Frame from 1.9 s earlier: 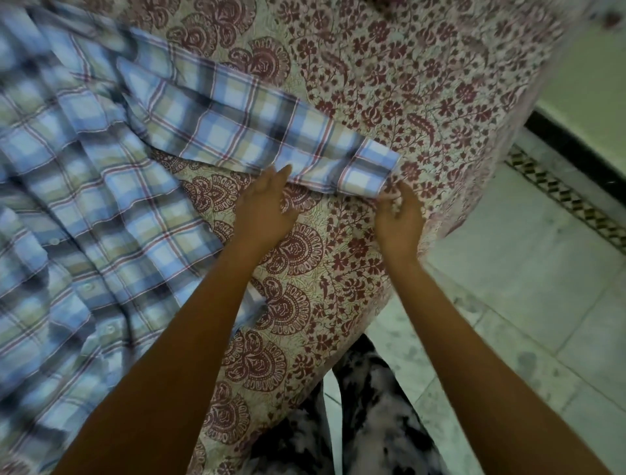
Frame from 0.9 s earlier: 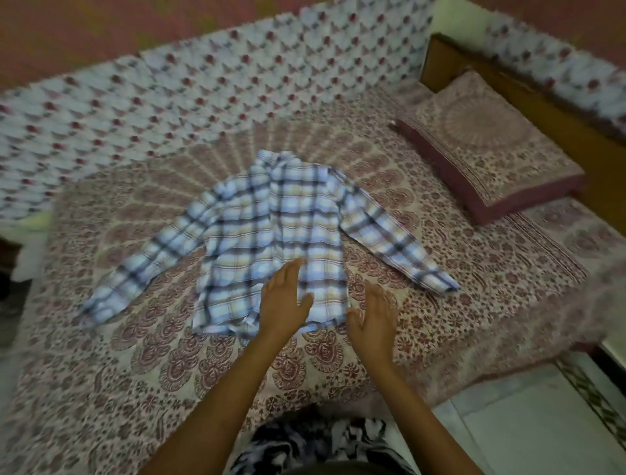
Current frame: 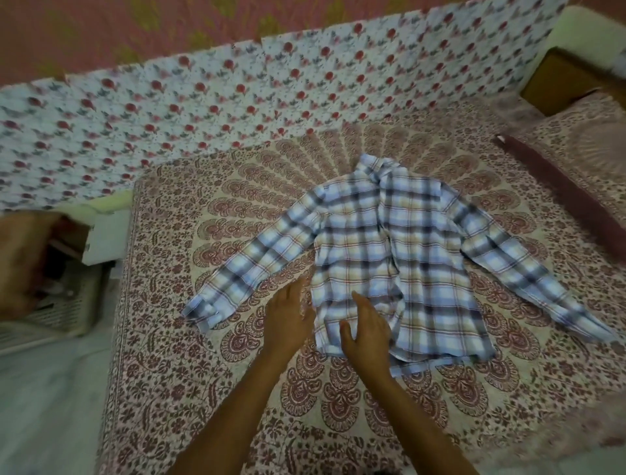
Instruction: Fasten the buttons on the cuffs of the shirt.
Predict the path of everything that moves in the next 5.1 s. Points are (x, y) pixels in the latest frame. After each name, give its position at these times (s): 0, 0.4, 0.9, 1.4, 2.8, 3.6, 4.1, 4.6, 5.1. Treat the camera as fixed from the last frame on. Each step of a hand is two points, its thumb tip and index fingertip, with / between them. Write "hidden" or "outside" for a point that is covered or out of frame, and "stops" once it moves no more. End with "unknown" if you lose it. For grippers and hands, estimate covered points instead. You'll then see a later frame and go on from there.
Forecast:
blue plaid shirt: (391, 262) (391, 262) (391, 262) (384, 247) (391, 270) stops
left hand: (312, 307)/(301, 276) (244, 309)/(237, 295) (219, 322)/(214, 298) (218, 294)/(216, 304) (253, 330)/(256, 323) (268, 326)/(271, 325) (269, 324)/(272, 323) (273, 321)/(276, 320) (280, 318)/(283, 317)
right hand: (342, 317)/(352, 295) (285, 299)/(292, 279) (263, 282)/(271, 272) (258, 296)/(263, 287) (279, 330)/(280, 329) (276, 327)/(270, 327) (278, 324)/(274, 323) (282, 322)/(277, 329) (282, 321)/(282, 322)

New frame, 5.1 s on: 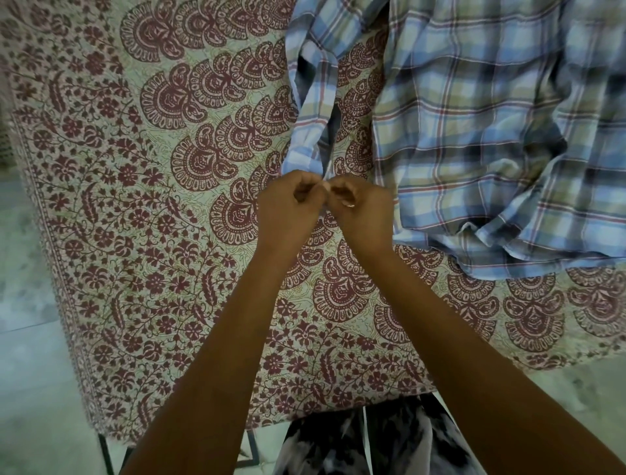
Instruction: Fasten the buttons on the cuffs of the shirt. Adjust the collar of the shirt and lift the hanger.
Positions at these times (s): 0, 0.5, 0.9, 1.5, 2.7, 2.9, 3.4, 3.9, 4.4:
blue plaid shirt: (533, 93) (532, 93) (531, 98) (536, 93) (525, 52) (521, 49) (518, 71) stops
left hand: (321, 184)/(326, 180) (328, 176)/(326, 173) (315, 174)/(314, 173) (280, 155)/(263, 149) (153, 181)/(145, 180) (172, 186)/(171, 179) (229, 194)/(186, 152) outside outside
right hand: (325, 188)/(322, 189) (336, 189)/(332, 192) (330, 181)/(327, 181) (323, 188)/(319, 188) (235, 217)/(236, 210) (260, 215)/(262, 205) (327, 199)/(333, 199) outside outside

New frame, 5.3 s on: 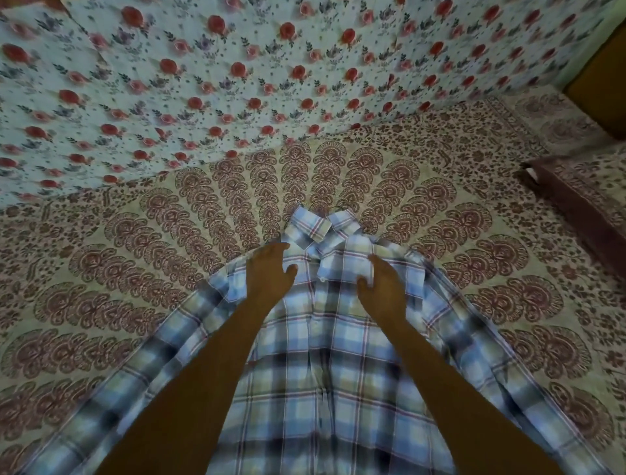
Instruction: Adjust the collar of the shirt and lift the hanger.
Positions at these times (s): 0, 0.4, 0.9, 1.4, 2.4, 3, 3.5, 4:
blue plaid shirt: (321, 377) (322, 358) (323, 387) (326, 454) stops
black hanger with gold hook: hidden hidden (336, 240) (334, 309) (337, 318) (340, 323) (346, 318) (342, 317)
left hand: (294, 266)/(284, 244) (286, 252)/(275, 243) (286, 295)/(278, 288) (288, 361)/(281, 336) (289, 309)/(293, 330) (283, 303)/(290, 310) (287, 307)/(293, 315) (285, 320)/(285, 324)
right hand: (360, 274)/(372, 255) (347, 273)/(367, 258) (346, 241)/(376, 238) (342, 303)/(368, 292) (382, 295)/(373, 297) (366, 286)/(379, 314) (371, 281)/(370, 295) (366, 283)/(366, 288)

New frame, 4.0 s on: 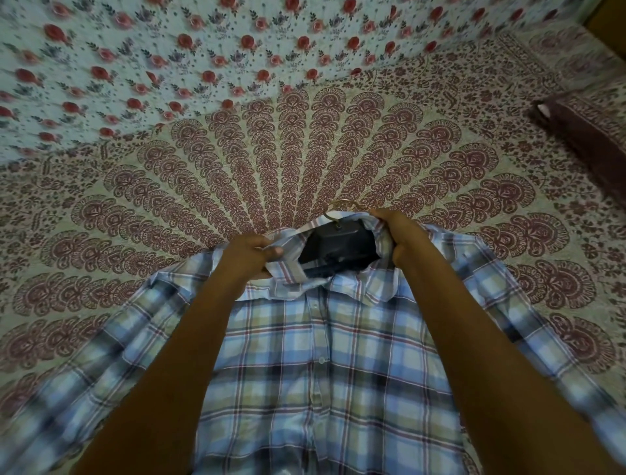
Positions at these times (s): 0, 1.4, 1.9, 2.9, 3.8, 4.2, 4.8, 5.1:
blue plaid shirt: (321, 377) (321, 368) (321, 379) (321, 383) (322, 383) (323, 379) (332, 416) hidden
black hanger with gold hook: (338, 247) (339, 243) (340, 251) (323, 242) (332, 232) (332, 226) (325, 228) (325, 158)
left hand: (280, 248)/(279, 251) (271, 262)/(274, 256) (271, 256)/(277, 255) (278, 282)/(285, 284) (321, 248)/(303, 214) (320, 239)/(304, 228) (304, 252)/(297, 235) (221, 228)/(226, 141)
right hand: (363, 212)/(363, 221) (367, 191)/(364, 208) (395, 202)/(389, 207) (330, 224)/(334, 201) (365, 257)/(381, 243) (365, 274)/(369, 280) (364, 260)/(375, 219) (456, 278)/(488, 159)

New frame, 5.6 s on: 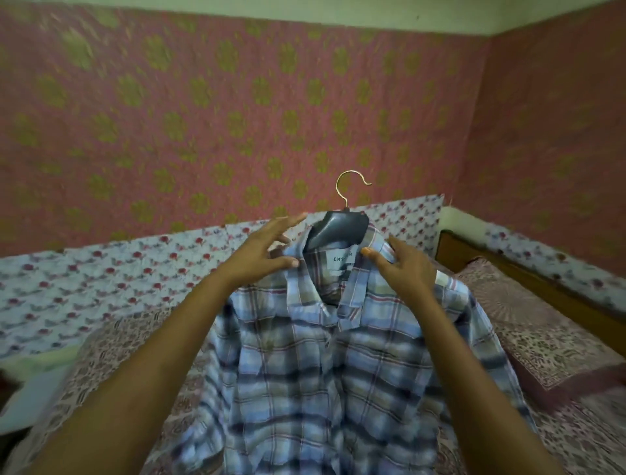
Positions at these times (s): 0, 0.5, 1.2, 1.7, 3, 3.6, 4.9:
blue plaid shirt: (333, 402) (334, 382) (362, 322) (342, 336) (358, 366) (362, 364) (364, 381)
black hanger with gold hook: (340, 230) (358, 183) (377, 84) (365, 113) (388, 120) (391, 116) (433, 117)
left hand: (300, 259)/(307, 216) (328, 207)/(329, 176) (313, 133)/(275, 147) (303, 155)/(262, 166) (323, 169)/(281, 171) (357, 142)/(345, 134) (350, 159)/(288, 178)
right hand: (365, 248)/(385, 240) (388, 206)/(413, 221) (485, 126)/(492, 155) (464, 166)/(480, 193) (415, 157)/(451, 126) (416, 151)/(456, 124) (484, 180)/(549, 212)

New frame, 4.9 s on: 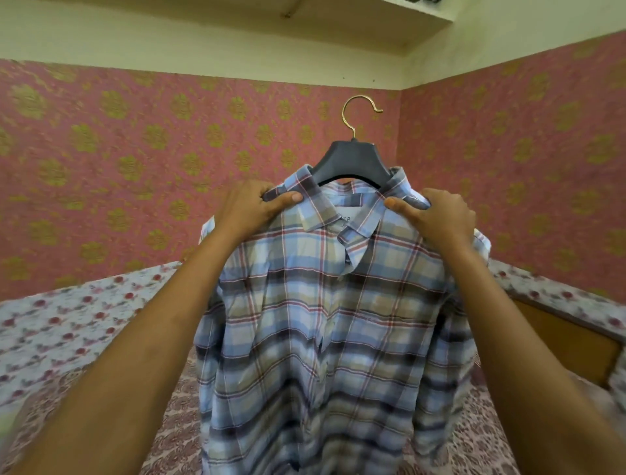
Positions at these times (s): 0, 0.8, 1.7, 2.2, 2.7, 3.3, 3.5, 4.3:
blue plaid shirt: (328, 343) outside hidden hidden hidden hidden hidden hidden
left hand: (303, 192)/(261, 207) outside unknown

